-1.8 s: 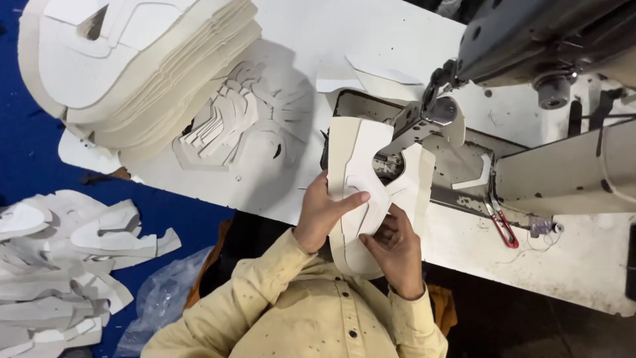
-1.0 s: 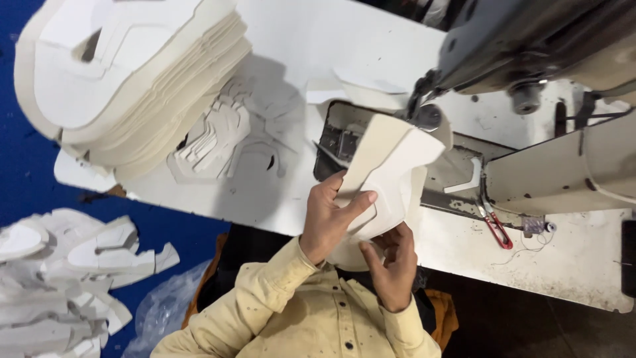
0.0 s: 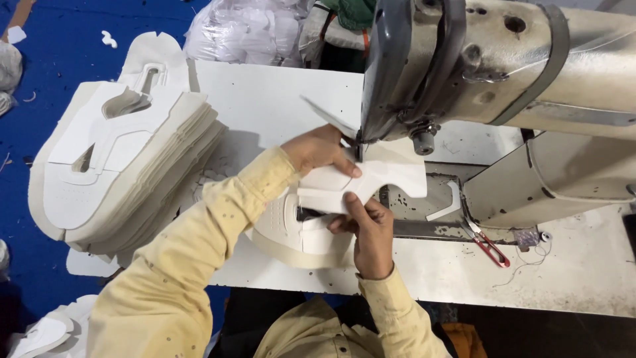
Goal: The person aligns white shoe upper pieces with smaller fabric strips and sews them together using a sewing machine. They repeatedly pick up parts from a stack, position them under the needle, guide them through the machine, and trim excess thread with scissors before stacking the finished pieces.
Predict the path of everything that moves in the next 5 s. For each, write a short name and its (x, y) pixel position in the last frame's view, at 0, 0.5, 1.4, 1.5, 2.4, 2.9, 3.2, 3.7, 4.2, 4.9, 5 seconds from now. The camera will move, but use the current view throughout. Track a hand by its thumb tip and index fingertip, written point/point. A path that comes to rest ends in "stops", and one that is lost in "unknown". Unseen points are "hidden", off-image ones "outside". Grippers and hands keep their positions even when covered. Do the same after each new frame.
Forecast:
white shoe upper with beige edge: (343, 194) (335, 184) (332, 206) (333, 205) (380, 187) (380, 187) (380, 187) (380, 187) (375, 185) (379, 178) (379, 180)
white shoe upper with beige edge: (328, 117) (328, 117) (328, 117) (328, 117) (328, 117) (265, 93) (269, 106) (246, 45) (143, 61) stops
black scissors: hidden hidden (351, 254) (351, 254) (350, 254) (345, 244) (329, 219) (342, 231) (343, 238) (346, 255) (346, 255)
left hand: (356, 177)/(366, 147) (354, 164)/(367, 138) (352, 159)/(341, 139) (350, 157)/(341, 136) (306, 118)/(283, 101) (290, 152)/(262, 123) (289, 156)/(267, 144) (264, 95)/(254, 52) (348, 153)/(344, 119) (356, 157)/(343, 129) (355, 155)/(342, 127)
right hand: (353, 196)/(340, 202) (349, 180)/(337, 192) (372, 169)/(354, 185) (389, 199)/(372, 195) (359, 261)/(361, 250) (345, 246)/(347, 255) (321, 237)/(334, 222) (352, 249)/(359, 229) (384, 229)/(401, 195) (397, 215)/(412, 175) (399, 211)/(414, 170)

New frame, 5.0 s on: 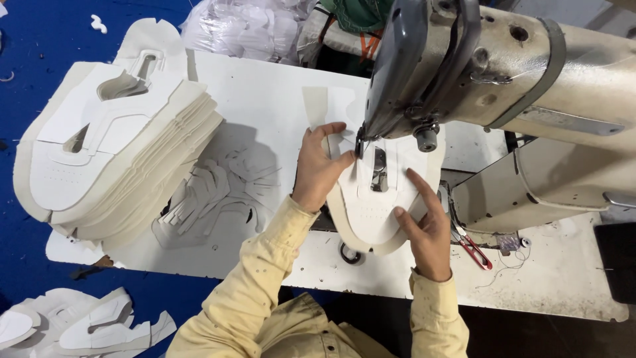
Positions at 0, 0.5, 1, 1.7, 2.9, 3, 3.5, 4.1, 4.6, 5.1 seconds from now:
white shoe upper with beige edge: (376, 179) (376, 177) (374, 172) (380, 170) (332, 162) (331, 164) (331, 169) (352, 194) (356, 192) (361, 183)
left hand: (353, 154)/(342, 127) (357, 169)/(344, 141) (355, 168)/(348, 150) (356, 164)/(347, 134) (347, 192)/(328, 159) (347, 201)/(329, 164) (341, 224)/(342, 201) (350, 200)/(348, 187) (346, 200)/(344, 179) (353, 178)/(350, 159)
right hand: (394, 210)/(409, 172) (395, 208)/(410, 171) (391, 211)/(407, 179) (392, 205)/(411, 173) (573, 215)/(614, 198) (573, 216)/(611, 201) (563, 222)/(594, 205) (528, 214)/(589, 201) (380, 214)/(376, 206) (388, 192)/(383, 192)

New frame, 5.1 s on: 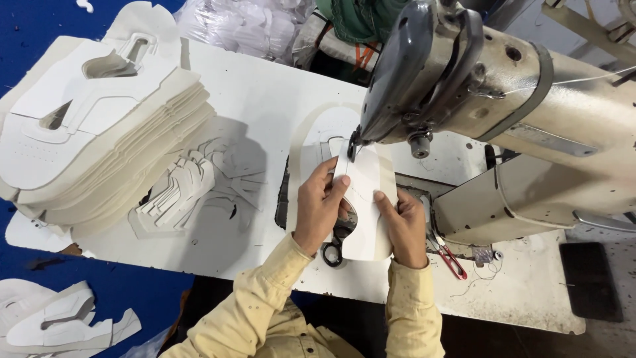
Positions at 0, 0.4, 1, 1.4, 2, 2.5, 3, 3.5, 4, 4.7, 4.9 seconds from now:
white shoe upper with beige edge: (353, 184) (352, 180) (350, 172) (352, 169) (364, 155) (332, 157) stops
white shoe upper with beige edge: (78, 107) (78, 107) (78, 107) (78, 107) (78, 107) (78, 107) (103, 107) (17, 76) (305, 228) (351, 246) (359, 248)
left hand: (348, 177)/(344, 159) (348, 161)/(344, 147) (338, 192)/(331, 168) (338, 174)/(337, 154) (335, 123)/(349, 115) (83, 98)/outside (64, 118)/outside (46, 128)/outside (275, 242)/(259, 204) (330, 267)/(334, 248) (307, 233)/(314, 226)
right hand: (378, 194)/(373, 194) (374, 186)/(369, 187) (357, 187)/(382, 183) (359, 174)/(372, 146) (368, 168)/(384, 149) (382, 218)/(404, 193) (314, 270)/(306, 266) (304, 277)/(295, 274) (366, 278)/(366, 262) (369, 277)/(387, 258) (357, 277)/(374, 257)

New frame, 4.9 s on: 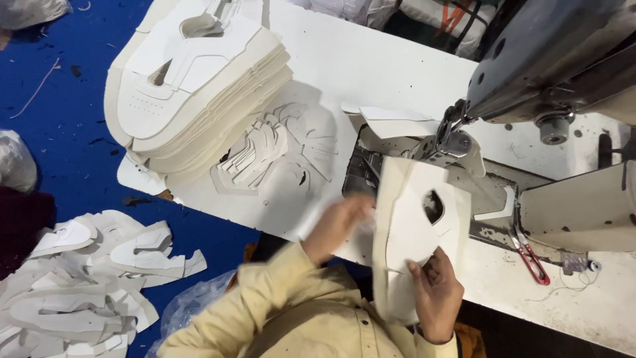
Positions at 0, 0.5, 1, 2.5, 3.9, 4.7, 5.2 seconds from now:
white shoe upper with beige edge: (419, 234) (403, 231) (389, 226) (392, 221) (397, 224) (401, 223) (407, 218)
small white fabric strip: hidden (305, 153) (309, 158) (375, 231) (391, 224) (398, 226) (406, 227)
left hand: (366, 211)/(373, 204) (305, 147)/(307, 145) (301, 154)/(302, 153) (382, 243)/(381, 232) (369, 230)/(356, 212) (380, 217)/(382, 214) (391, 215)/(393, 212)
right hand: (414, 263)/(434, 245) (406, 253)/(412, 241) (391, 250)/(398, 225) (393, 245)/(399, 228) (388, 259)/(404, 227) (384, 262)/(404, 235) (386, 262)/(414, 238)

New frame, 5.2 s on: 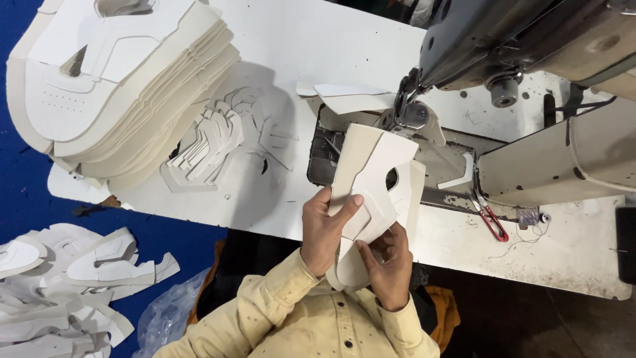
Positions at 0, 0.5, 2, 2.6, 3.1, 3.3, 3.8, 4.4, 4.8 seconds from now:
white shoe upper with beige edge: (358, 99) (358, 99) (358, 99) (358, 99) (358, 99) (358, 99) (313, 107) (299, 29) (298, 62)
white shoe upper with beige edge: (376, 199) (385, 183) (366, 152) (364, 154) (393, 163) (420, 166) (418, 154) stops
small white fabric strip: (376, 207) (381, 194) (394, 131) (392, 120) (389, 123) (385, 125) (411, 132) stops
black scissors: hidden hidden (390, 213) (390, 213) (390, 213) (390, 213) (371, 197) (364, 193) (357, 184)
left hand: (358, 197)/(360, 194) (393, 173)/(384, 157) (391, 136)/(382, 97) (392, 110)/(379, 88) (389, 111)/(380, 88) (389, 118)/(382, 93) (306, 89)/(291, 77) (314, 112)/(297, 108) (312, 116)/(295, 113)
right hand: (359, 244)/(384, 217) (384, 203)/(378, 213) (395, 142)/(384, 158) (416, 136)/(395, 151) (402, 225)/(415, 196) (404, 226)/(410, 202) (377, 225)/(388, 204) (352, 216)/(366, 202) (349, 212)/(363, 193)

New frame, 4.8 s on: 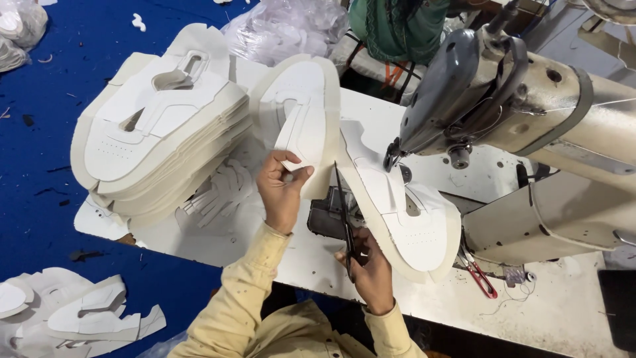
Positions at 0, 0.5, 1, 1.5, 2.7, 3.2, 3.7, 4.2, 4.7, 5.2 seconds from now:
white shoe upper with beige edge: (301, 124) (293, 82) (207, 53) stops
white shoe upper with beige edge: (399, 199) (399, 199) (392, 201) (399, 190) (399, 187) (400, 185) (403, 176) (365, 165) (353, 185) (361, 176)
small white fabric strip: (395, 183) (395, 183) (385, 187) (384, 185) (385, 178) (385, 178) (387, 165) (364, 153) (352, 173) (357, 167)
black scissors: (347, 224) (350, 239) (385, 232) stops
left hand: (311, 167)/(296, 164) (303, 125)/(301, 106) (365, 172)/(358, 143) (383, 175)/(374, 154) (381, 185)/(375, 167) (376, 190)/(371, 162) (381, 167)/(375, 139) (381, 196)/(367, 166) (384, 240)/(371, 196) (339, 176)/(334, 160)
right hand: (341, 252)/(354, 235) (339, 269)/(351, 251) (423, 237)/(452, 210) (413, 248)/(436, 214) (418, 233)/(441, 198) (414, 238)/(440, 203) (455, 213)/(473, 186) (558, 232)/(617, 214) (564, 244)/(613, 224) (564, 247)/(611, 226)

